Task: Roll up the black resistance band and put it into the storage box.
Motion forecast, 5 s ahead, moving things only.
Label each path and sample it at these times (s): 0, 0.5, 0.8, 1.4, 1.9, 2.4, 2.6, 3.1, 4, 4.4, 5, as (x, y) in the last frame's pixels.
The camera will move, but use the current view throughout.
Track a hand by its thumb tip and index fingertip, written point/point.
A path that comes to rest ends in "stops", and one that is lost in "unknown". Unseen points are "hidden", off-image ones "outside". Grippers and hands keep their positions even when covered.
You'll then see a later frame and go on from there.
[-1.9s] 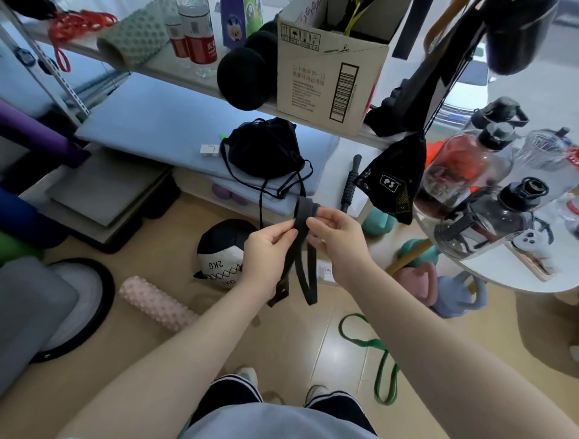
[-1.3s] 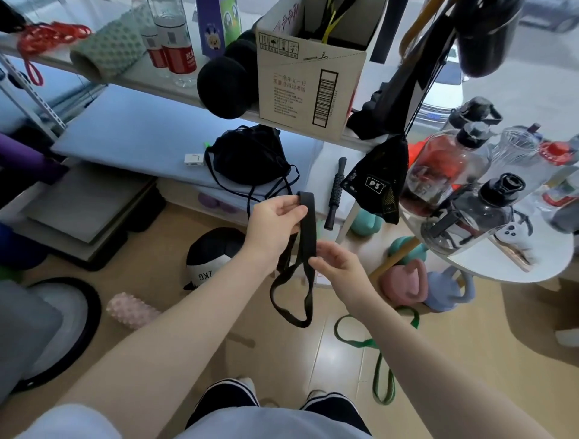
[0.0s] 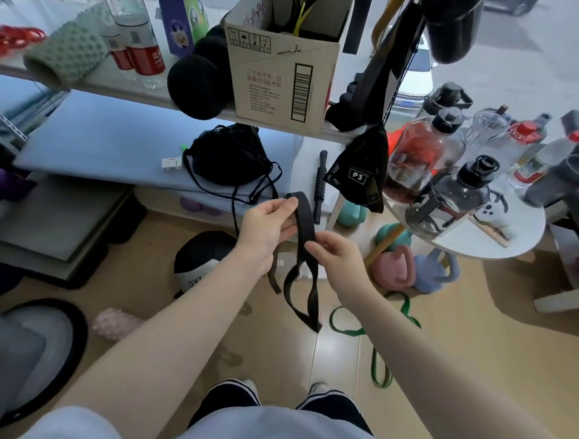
black resistance band: (305, 249) (287, 256) (284, 256) (260, 251) (223, 258) (212, 259) (217, 256) (222, 267) (206, 268) (211, 268) (265, 279)
left hand: (295, 202)/(300, 202) (276, 242)/(282, 233) (269, 244)/(284, 241) (245, 225)/(247, 218) (195, 225)/(193, 224) (181, 231)/(181, 231) (184, 231)/(185, 231) (172, 251)/(170, 251) (150, 252)/(149, 249) (177, 267)/(183, 273) (260, 271)/(270, 275)
right hand: (307, 241)/(298, 235) (290, 224)/(285, 222) (282, 225)/(287, 221) (264, 262)/(267, 245) (240, 279)/(247, 267) (249, 272)/(254, 253) (244, 264)/(256, 252) (269, 247)/(265, 247) (256, 279)/(269, 285) (242, 258)/(248, 258) (273, 284)/(277, 279)

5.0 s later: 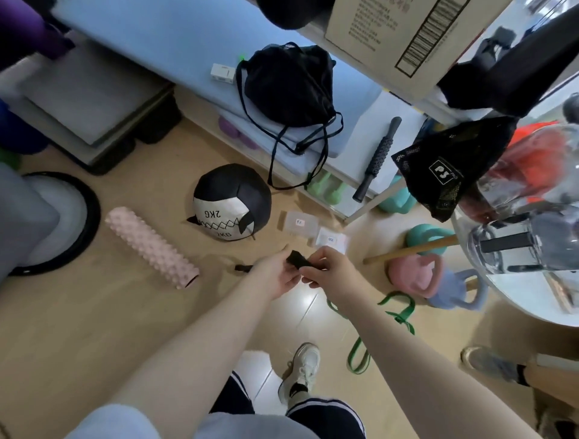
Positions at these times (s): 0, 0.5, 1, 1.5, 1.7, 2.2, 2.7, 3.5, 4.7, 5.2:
black resistance band: (296, 261) (328, 210) (290, 250) (284, 259) (287, 263) (289, 269) stops
left hand: (292, 247)/(301, 256) (327, 211)/(330, 205) (296, 256)/(295, 255) (300, 274)/(299, 272) (303, 285)/(301, 282) (306, 287)/(304, 284) (305, 288)/(304, 286) (307, 290)/(307, 287) (304, 292)/(305, 289) (302, 292)/(301, 288)
right hand: (304, 272)/(311, 268) (344, 237)/(347, 229) (305, 272)/(303, 267) (305, 285)/(304, 282) (305, 291)/(304, 289) (311, 297)/(309, 293) (309, 297)/(307, 295) (309, 294)/(309, 294) (306, 293)/(304, 290) (304, 296)/(302, 293)

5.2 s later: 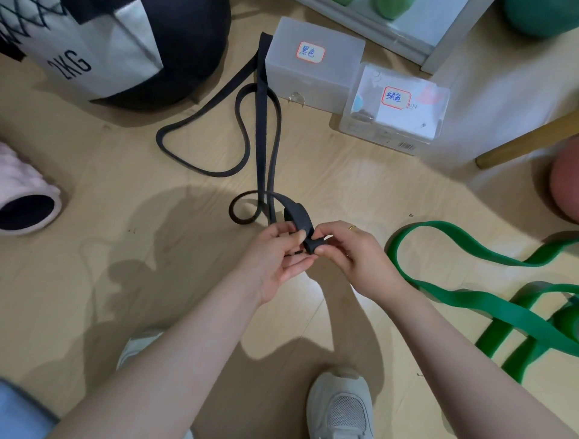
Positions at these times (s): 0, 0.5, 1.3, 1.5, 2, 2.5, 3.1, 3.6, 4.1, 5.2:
black resistance band: (264, 172) (265, 175) (227, 114) (223, 112) (247, 132) (227, 137) (245, 149) (260, 157) (241, 160) (246, 166)
left hand: (309, 233)/(307, 225) (309, 227)/(307, 226) (220, 196)/(215, 197) (212, 171)/(213, 168) (236, 193)/(245, 189) (222, 183)/(217, 178) (255, 218)/(245, 207) (252, 216)/(255, 202) (228, 204)/(231, 186) (241, 216)/(238, 199)
right hand: (316, 245)/(309, 237) (322, 229)/(315, 227) (221, 198)/(228, 176) (236, 170)/(240, 161) (241, 199)/(246, 179) (231, 186)/(234, 171) (258, 207)/(247, 202) (259, 211)/(261, 197) (246, 205)/(243, 202) (249, 217)/(242, 211)

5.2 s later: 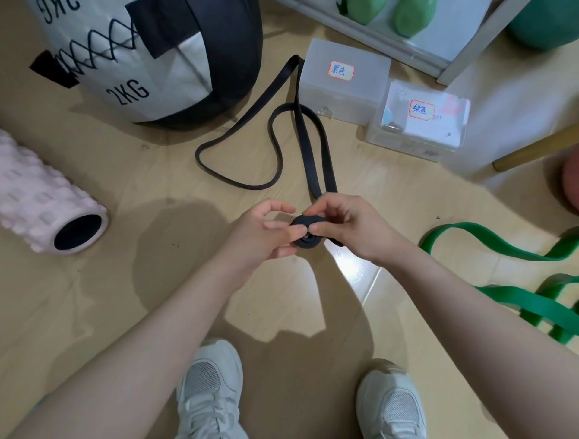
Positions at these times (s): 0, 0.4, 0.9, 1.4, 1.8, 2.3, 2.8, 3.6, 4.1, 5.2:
black resistance band: (306, 181) (305, 183) (293, 186) (296, 200) (287, 199) (272, 188) (242, 162) (268, 175) (253, 178) (255, 188)
left hand: (303, 228)/(298, 212) (294, 244)/(298, 234) (273, 221)/(276, 211) (296, 250)/(299, 238) (282, 237)/(287, 227) (262, 214)/(264, 204) (237, 181)/(240, 174) (266, 211)/(267, 206) (243, 212)/(247, 203) (249, 220)/(249, 211)
right hand: (309, 228)/(303, 223) (300, 252)/(299, 223) (274, 238)/(299, 228) (293, 261)/(285, 236) (288, 248)/(296, 220) (288, 214)/(280, 200) (224, 213)/(241, 164) (272, 238)/(255, 177) (253, 210)/(250, 202) (250, 203)/(255, 210)

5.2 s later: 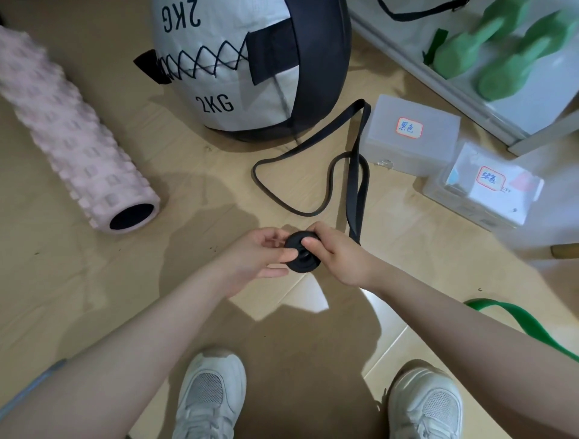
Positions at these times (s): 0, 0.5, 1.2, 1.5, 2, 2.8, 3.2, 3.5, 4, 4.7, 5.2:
black resistance band: (310, 222) (308, 227) (295, 232) (288, 226) (289, 240) (308, 243) (311, 238) (312, 209) (304, 209) (303, 239) (279, 242)
left hand: (298, 251)/(300, 243) (294, 262)/(300, 248) (278, 255)/(284, 239) (268, 246)/(272, 231) (275, 263)/(270, 257) (300, 258)/(305, 243) (302, 244)/(318, 231) (292, 205)/(302, 195) (272, 209)/(280, 198) (268, 231)/(279, 219) (260, 234)/(272, 220)
right hand: (302, 235)/(303, 241) (304, 247)/(301, 251) (295, 250)/(303, 234) (281, 244)/(289, 247) (278, 262)/(292, 260) (297, 266)/(298, 254) (303, 255)/(310, 246) (346, 182)/(350, 158) (351, 158)/(363, 153) (371, 248)/(376, 227) (273, 236)/(273, 231)

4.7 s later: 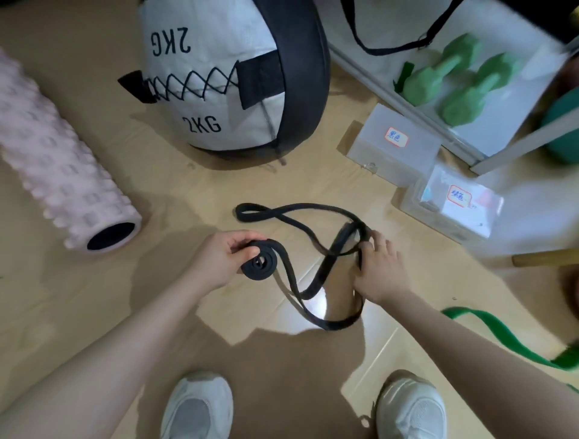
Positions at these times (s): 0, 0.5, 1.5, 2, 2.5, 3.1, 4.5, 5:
black resistance band: (289, 256) (267, 260) (298, 254) (297, 241) (301, 234) (310, 270) (302, 271) (308, 283)
left hand: (256, 249)/(267, 237) (249, 253)/(261, 239) (289, 255)/(284, 238) (287, 239)/(280, 227) (289, 235)/(278, 227) (298, 264)/(298, 256) (296, 267)/(287, 260) (306, 282)/(310, 272)
right hand: (355, 263)/(359, 242) (262, 255)/(261, 249) (302, 246)/(296, 226) (308, 236)/(302, 227) (302, 236)/(310, 220) (309, 263)/(310, 243) (305, 266)/(306, 257) (304, 284)/(313, 264)

